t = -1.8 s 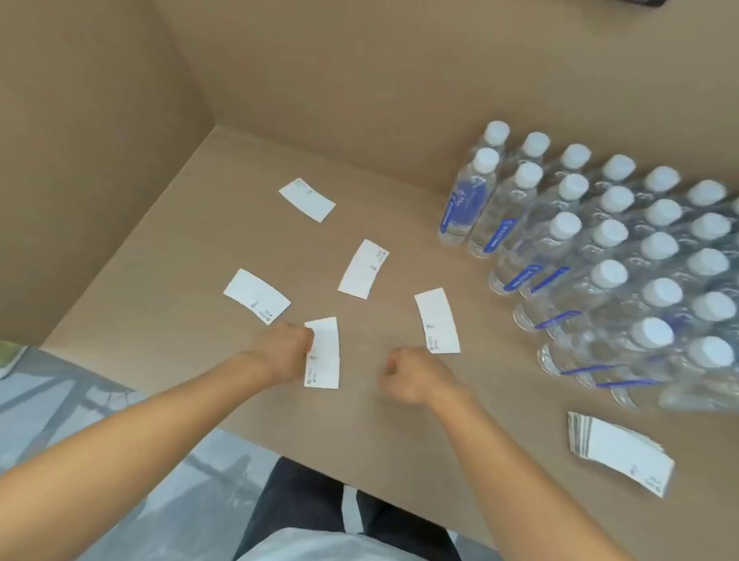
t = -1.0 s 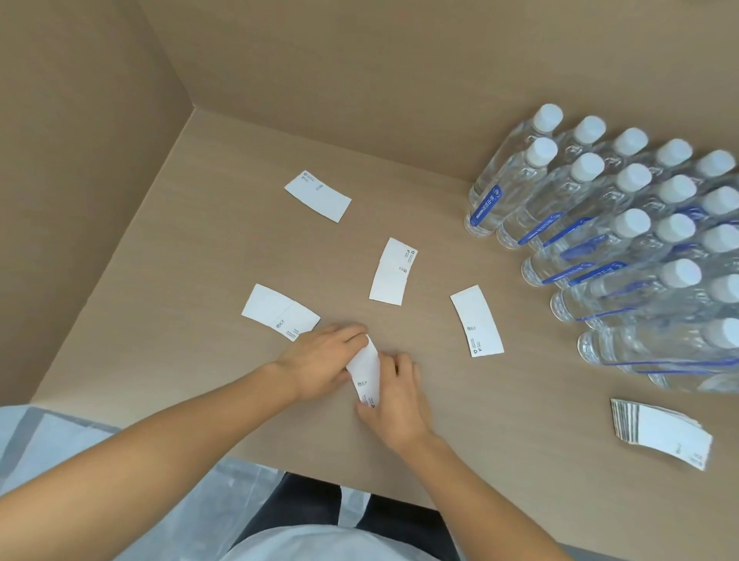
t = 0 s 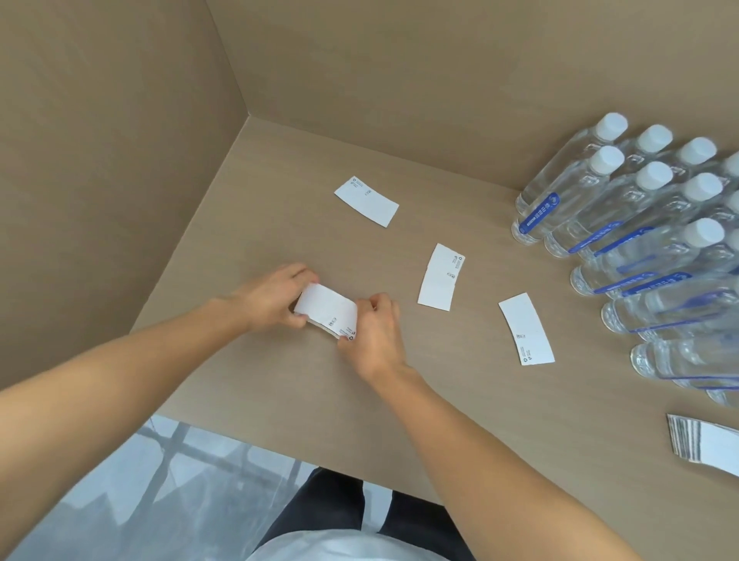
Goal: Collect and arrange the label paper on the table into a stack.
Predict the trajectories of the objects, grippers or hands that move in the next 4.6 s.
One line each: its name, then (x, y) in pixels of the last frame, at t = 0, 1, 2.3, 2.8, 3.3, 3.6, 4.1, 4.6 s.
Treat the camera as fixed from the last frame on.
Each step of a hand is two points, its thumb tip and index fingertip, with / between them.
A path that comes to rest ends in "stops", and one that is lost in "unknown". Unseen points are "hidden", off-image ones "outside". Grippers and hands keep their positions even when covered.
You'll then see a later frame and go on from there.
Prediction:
white label paper: (327, 310) (347, 329) (350, 332) (350, 332) (350, 332) (350, 332) hidden hidden
white label paper: (367, 201) (367, 201) (367, 203) (363, 207) (364, 254) (355, 295) (348, 327) (348, 332)
left hand: (304, 318)/(312, 284) (316, 344)/(325, 326) (355, 211)/(352, 200) (358, 228)/(356, 196) (343, 270)/(364, 237) (332, 309)/(338, 277) (321, 340)/(325, 323) (322, 345)/(325, 305)
right hand: (347, 336)/(358, 313) (388, 346)/(381, 329) (381, 219)/(392, 213) (372, 228)/(364, 225) (386, 260)/(374, 239) (375, 312)/(382, 286) (373, 346)/(374, 317) (378, 356)/(382, 310)

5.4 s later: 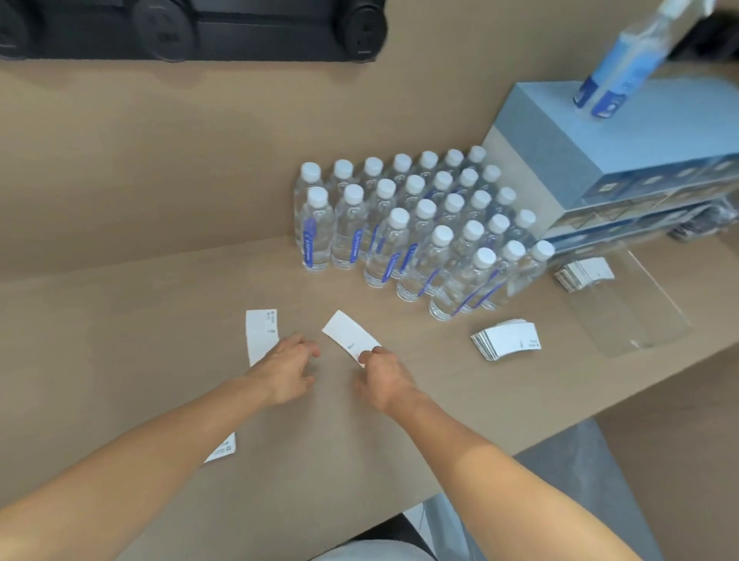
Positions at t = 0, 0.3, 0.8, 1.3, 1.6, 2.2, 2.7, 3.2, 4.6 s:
white label paper: (351, 337) (350, 341) (338, 359) (221, 425) (188, 440) (200, 444) (193, 444) (190, 448) (183, 447)
left hand: (312, 375)/(317, 351) (334, 350)/(339, 322) (322, 351)/(336, 329) (188, 457)/(193, 410) (150, 478)/(149, 436) (154, 477)/(165, 457) (140, 458)/(131, 464) (108, 439)/(136, 446) (278, 360)/(247, 346)
right hand: (361, 378)/(363, 360) (365, 360)/(374, 338) (354, 371)/(350, 347) (241, 458)/(225, 418) (213, 461)/(199, 427) (233, 446)/(226, 428) (224, 443)/(225, 433) (216, 438)/(212, 442) (272, 332)/(268, 326)

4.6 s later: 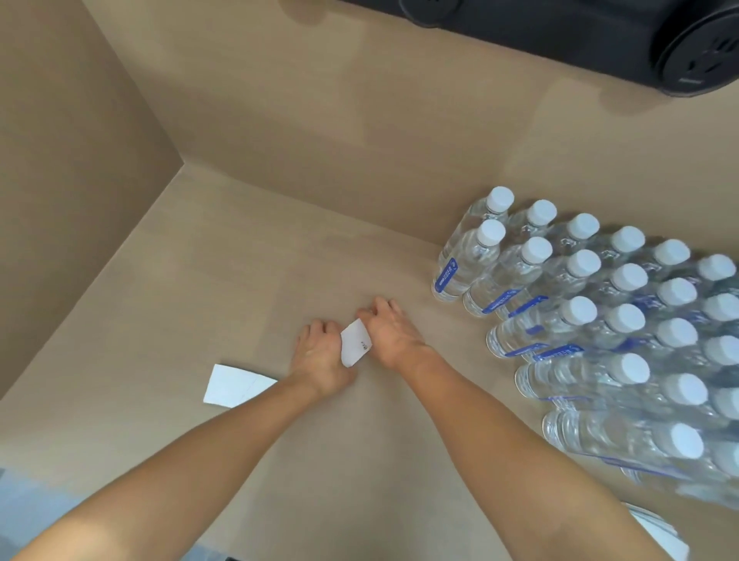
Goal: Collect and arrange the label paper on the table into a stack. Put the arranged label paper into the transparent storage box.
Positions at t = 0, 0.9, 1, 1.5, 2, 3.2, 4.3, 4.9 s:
white label paper: (356, 342) (228, 382) (221, 386) (240, 392) (243, 393) (251, 396) (228, 429) (283, 503)
left hand: (354, 364)/(337, 332) (206, 400)/(203, 358) (199, 405)/(197, 362) (218, 404)/(219, 375) (203, 350)/(193, 371) (196, 367)/(214, 400) (183, 449)/(205, 409) (242, 509)/(271, 468)
right hand: (364, 334)/(365, 325) (242, 415)/(264, 378) (239, 417)/(258, 381) (271, 414)/(275, 391) (270, 398)/(295, 386) (262, 428)/(269, 414) (248, 467)/(262, 413) outside/(305, 545)

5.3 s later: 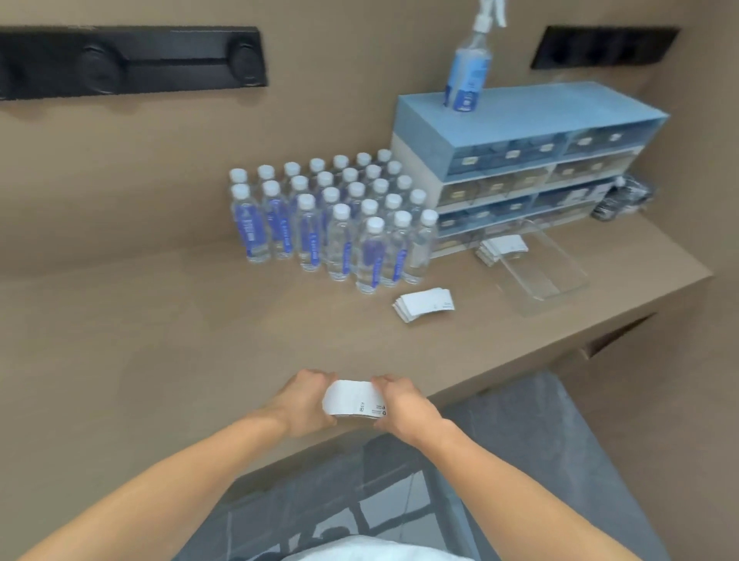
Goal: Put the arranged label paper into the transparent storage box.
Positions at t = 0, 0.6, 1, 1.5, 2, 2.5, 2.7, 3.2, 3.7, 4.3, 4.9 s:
white label paper: (354, 399) (420, 408) (422, 321) (418, 293) hidden hidden hidden hidden hidden hidden hidden
left hand: (335, 417)/(336, 397) (400, 427)/(400, 404) (407, 336)/(405, 318) (412, 308)/(401, 294) (433, 319)/(394, 288) (396, 267)/(401, 298) (386, 271)/(381, 302) (435, 301)/(403, 285) (417, 318)/(408, 301) (422, 327)/(406, 311) (394, 271)/(396, 317)
right hand: (382, 415)/(376, 387) (449, 423)/(447, 405) (445, 331)/(440, 313) (438, 303)/(431, 284) (456, 310)/(434, 270) (431, 264)/(430, 284) (437, 268)/(443, 282) (428, 300)/(422, 280) (438, 317)/(423, 297) (446, 313)/(436, 297) (445, 279)/(445, 292)

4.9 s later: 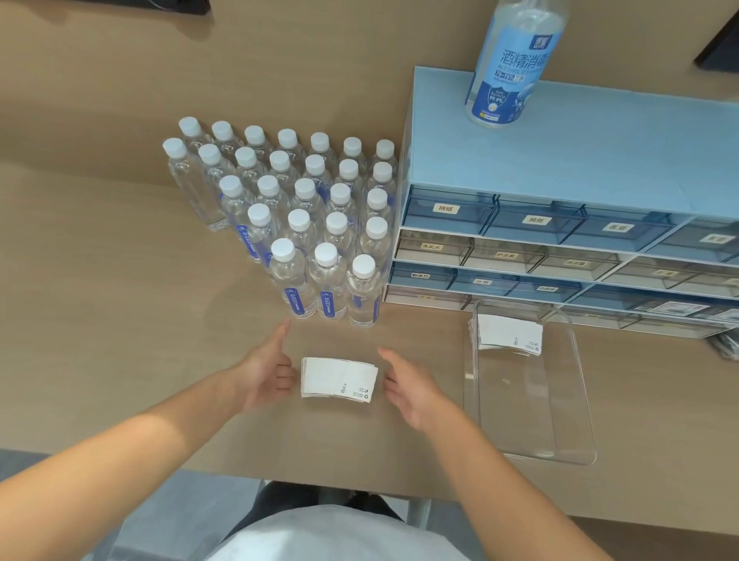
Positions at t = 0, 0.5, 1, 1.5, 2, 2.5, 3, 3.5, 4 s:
stack of white label papers: (338, 379) (327, 378) (326, 378) (345, 378) (377, 395) (363, 433) (436, 401) (529, 376) (516, 378)
left hand: (297, 317)/(299, 366) (293, 324)/(308, 372) (296, 321)/(314, 366) (314, 320)/(332, 362) (356, 379)/(354, 379) (338, 425)/(347, 421) (412, 375)/(424, 378) (515, 342)/(511, 363) (504, 371)/(488, 353)
right hand: (372, 352)/(379, 363) (336, 350)/(335, 374) (343, 348)/(342, 363) (364, 350)/(358, 363) (400, 388)/(397, 391) (382, 447)/(378, 435) (464, 392)/(454, 384) (559, 356)/(543, 365) (539, 364)/(536, 367)

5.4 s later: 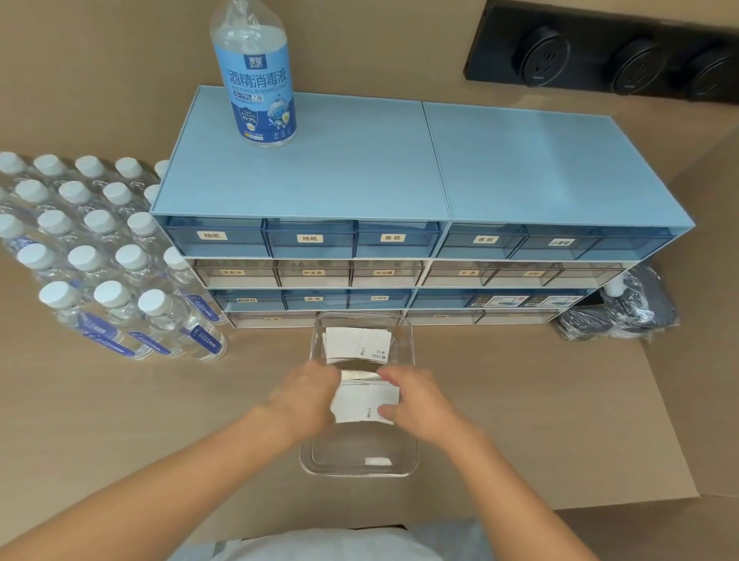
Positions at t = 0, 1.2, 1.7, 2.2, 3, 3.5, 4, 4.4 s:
left hand: (322, 411)/(327, 383) (334, 406)/(348, 367) (335, 402)/(347, 369) (330, 404)/(342, 377) (330, 409)/(338, 375) (331, 360)/(343, 344) (324, 339)/(344, 318) (332, 348)/(345, 339)
right hand: (382, 406)/(377, 371) (379, 404)/(363, 362) (377, 404)/(366, 373) (381, 407)/(371, 376) (377, 420)/(379, 385) (387, 359)/(376, 350) (386, 337)/(383, 328) (377, 343)/(371, 344)

